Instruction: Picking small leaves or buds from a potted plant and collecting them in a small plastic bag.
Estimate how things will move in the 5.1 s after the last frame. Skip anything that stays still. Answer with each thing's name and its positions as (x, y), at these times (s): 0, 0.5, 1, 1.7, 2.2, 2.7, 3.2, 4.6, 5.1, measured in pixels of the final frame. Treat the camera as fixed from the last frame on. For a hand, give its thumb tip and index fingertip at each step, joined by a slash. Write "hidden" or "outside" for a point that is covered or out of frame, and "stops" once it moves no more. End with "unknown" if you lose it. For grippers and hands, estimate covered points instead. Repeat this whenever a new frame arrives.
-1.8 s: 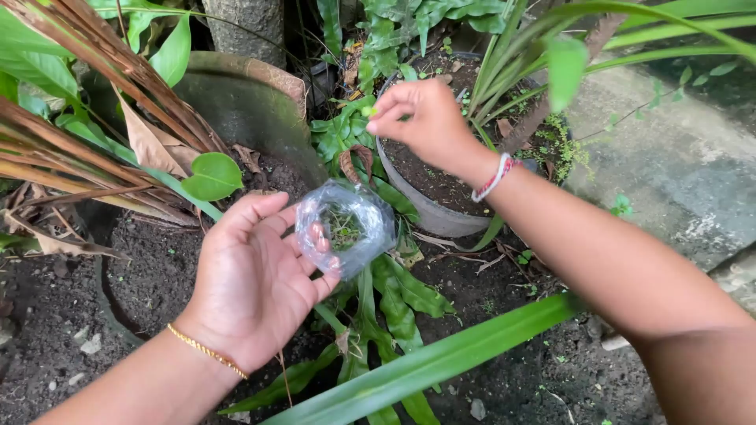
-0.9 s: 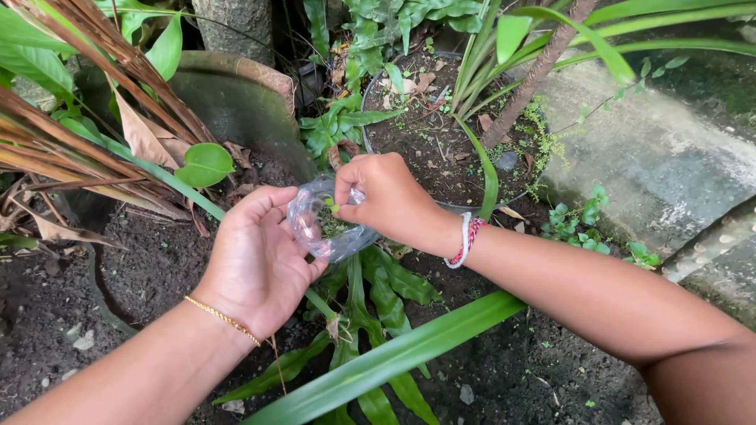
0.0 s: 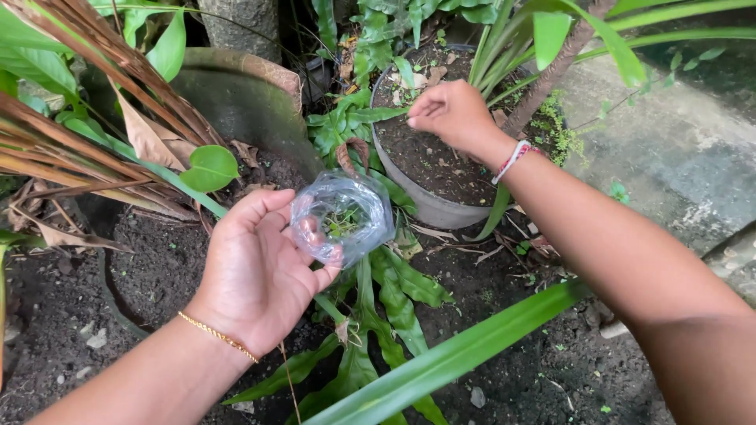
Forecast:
left hand: (291, 198)/(278, 212) (288, 199)/(285, 210) (284, 200)/(286, 210) (291, 193)/(294, 203) (286, 190)/(305, 195) (293, 192)/(313, 197) (288, 195)/(307, 205) (281, 191)/(307, 203) (275, 179)/(302, 189)
right hand: (410, 123)/(409, 121) (406, 127)/(409, 114) (418, 118)/(422, 129) (357, 162)/(358, 165) (334, 215)/(328, 212) (344, 174)/(339, 203) (442, 144)/(444, 134) (458, 132)/(446, 137) (349, 156)/(347, 158)

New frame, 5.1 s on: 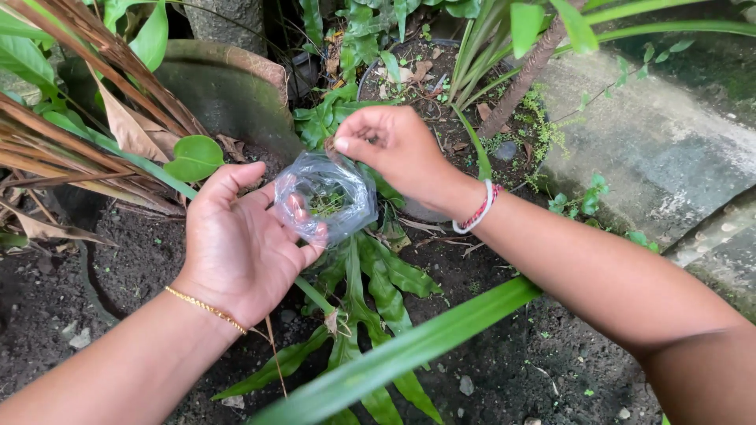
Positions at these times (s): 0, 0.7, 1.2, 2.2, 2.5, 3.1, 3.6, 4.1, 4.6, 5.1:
small clear plastic bag: (325, 198) (317, 201) (324, 203) (319, 198) (319, 197) (319, 196) (317, 195) (319, 195) (319, 196) (305, 186)
left hand: (262, 167)/(289, 178) (256, 168)/(292, 173) (262, 171)/(289, 179) (257, 171)/(276, 181) (257, 170)/(274, 180) (254, 169)/(274, 178) (253, 167)/(273, 179) (255, 166)/(273, 180) (255, 165)/(280, 178) (236, 158)/(280, 162)
right hand: (336, 146)/(334, 147) (322, 196)/(315, 196) (340, 123)/(347, 138) (402, 92)/(403, 90) (411, 90)/(406, 93) (410, 88)/(409, 66) (404, 94)/(403, 87) (405, 92)/(403, 97) (393, 73)/(390, 80) (318, 167)/(318, 168)

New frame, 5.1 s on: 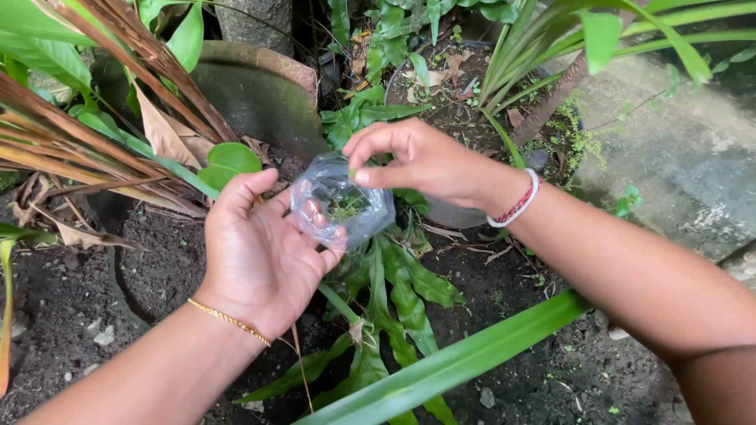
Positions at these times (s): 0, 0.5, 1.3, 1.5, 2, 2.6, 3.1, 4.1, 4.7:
small clear plastic bag: (343, 202) (352, 209) (354, 209) (356, 212) (360, 215) (359, 211) (359, 211) (358, 203) (355, 206)
left hand: (275, 174)/(316, 177) (290, 178)/(325, 184) (291, 181)/(317, 190) (296, 183)/(327, 190) (304, 190)/(320, 203) (303, 185)/(316, 200) (304, 180)/(325, 193) (290, 169)/(328, 177) (288, 170)/(318, 185)
right hand: (356, 183)/(355, 183) (348, 210)/(355, 207) (430, 95)/(429, 88) (424, 101)/(424, 92) (419, 99)/(422, 90) (421, 92)/(421, 93) (406, 74)/(406, 73) (355, 192)/(343, 185) (377, 132)/(375, 135)

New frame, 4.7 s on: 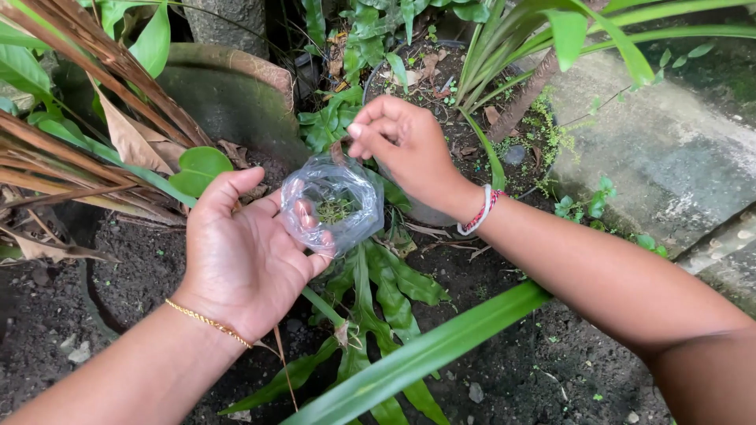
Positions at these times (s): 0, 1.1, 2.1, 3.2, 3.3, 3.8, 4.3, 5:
left hand: (261, 171)/(293, 186) (267, 194)/(280, 205) (266, 188)/(285, 199) (256, 177)/(294, 181) (260, 180)/(298, 184) (263, 183)/(306, 184) (263, 187)/(300, 192) (256, 185)/(280, 203)
right hand: (353, 130)/(351, 134) (393, 93)/(393, 79) (389, 79)/(390, 76) (319, 194)/(320, 185) (326, 205)/(324, 201) (331, 211)/(342, 205) (424, 104)/(422, 121) (436, 114)/(446, 104)

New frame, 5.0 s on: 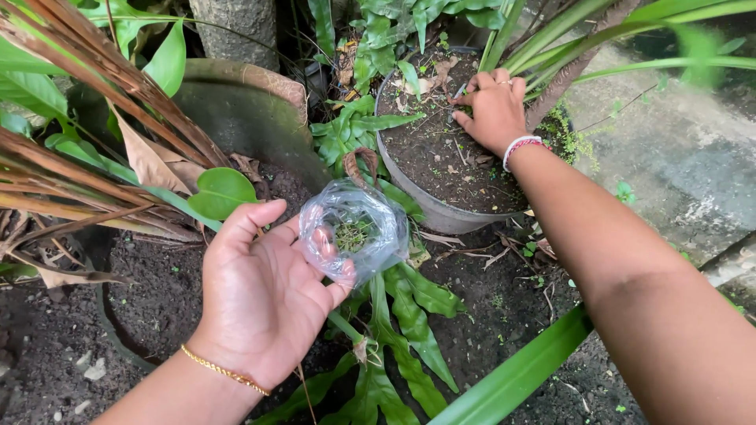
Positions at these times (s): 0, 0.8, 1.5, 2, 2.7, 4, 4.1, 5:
small clear plastic bag: (353, 231) (358, 229) (360, 231) (369, 228) (370, 236) (364, 217) stops
left hand: (281, 204)/(304, 222) (287, 203)/(311, 216) (292, 204)/(318, 217) (298, 201)/(338, 201) (300, 208)/(350, 199) (282, 191)/(330, 194) (285, 190)/(337, 191) (286, 186)/(332, 194)
right hand: (451, 120)/(461, 110) (461, 110)/(468, 95) (451, 98)/(458, 104) (376, 162)/(372, 158) (358, 231)/(382, 247) (464, 95)/(466, 82) (466, 97)/(466, 84) (474, 96)/(466, 99)

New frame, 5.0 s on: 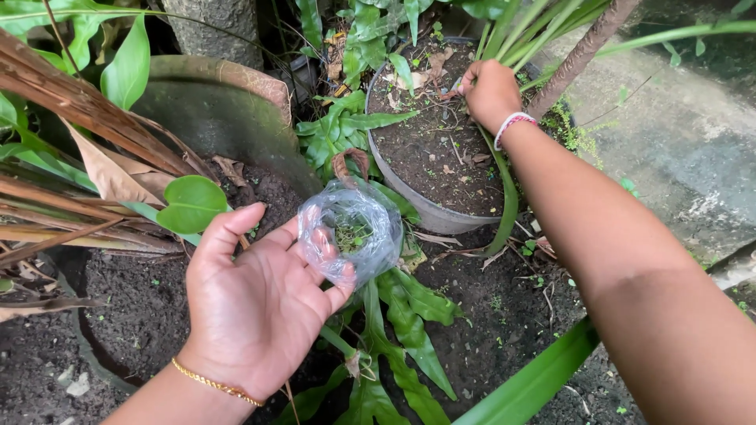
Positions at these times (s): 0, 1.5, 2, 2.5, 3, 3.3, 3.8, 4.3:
small clear plastic bag: (351, 233) (359, 258) (351, 258) (359, 253) (363, 259) (363, 260) (358, 254) (359, 250)
left hand: (258, 208)/(312, 212) (264, 229)/(321, 229) (254, 227)/(320, 226) (266, 224)/(316, 229) (272, 228)/(320, 235) (273, 231)/(325, 234) (268, 224)/(323, 227) (265, 220)/(327, 217)
right hand: (470, 93)/(461, 96) (470, 88)/(470, 89) (484, 111)/(478, 109) (470, 108)/(462, 99) (473, 102)/(466, 112) (462, 103)/(459, 88) (475, 110)/(464, 119) (462, 88)/(456, 91)

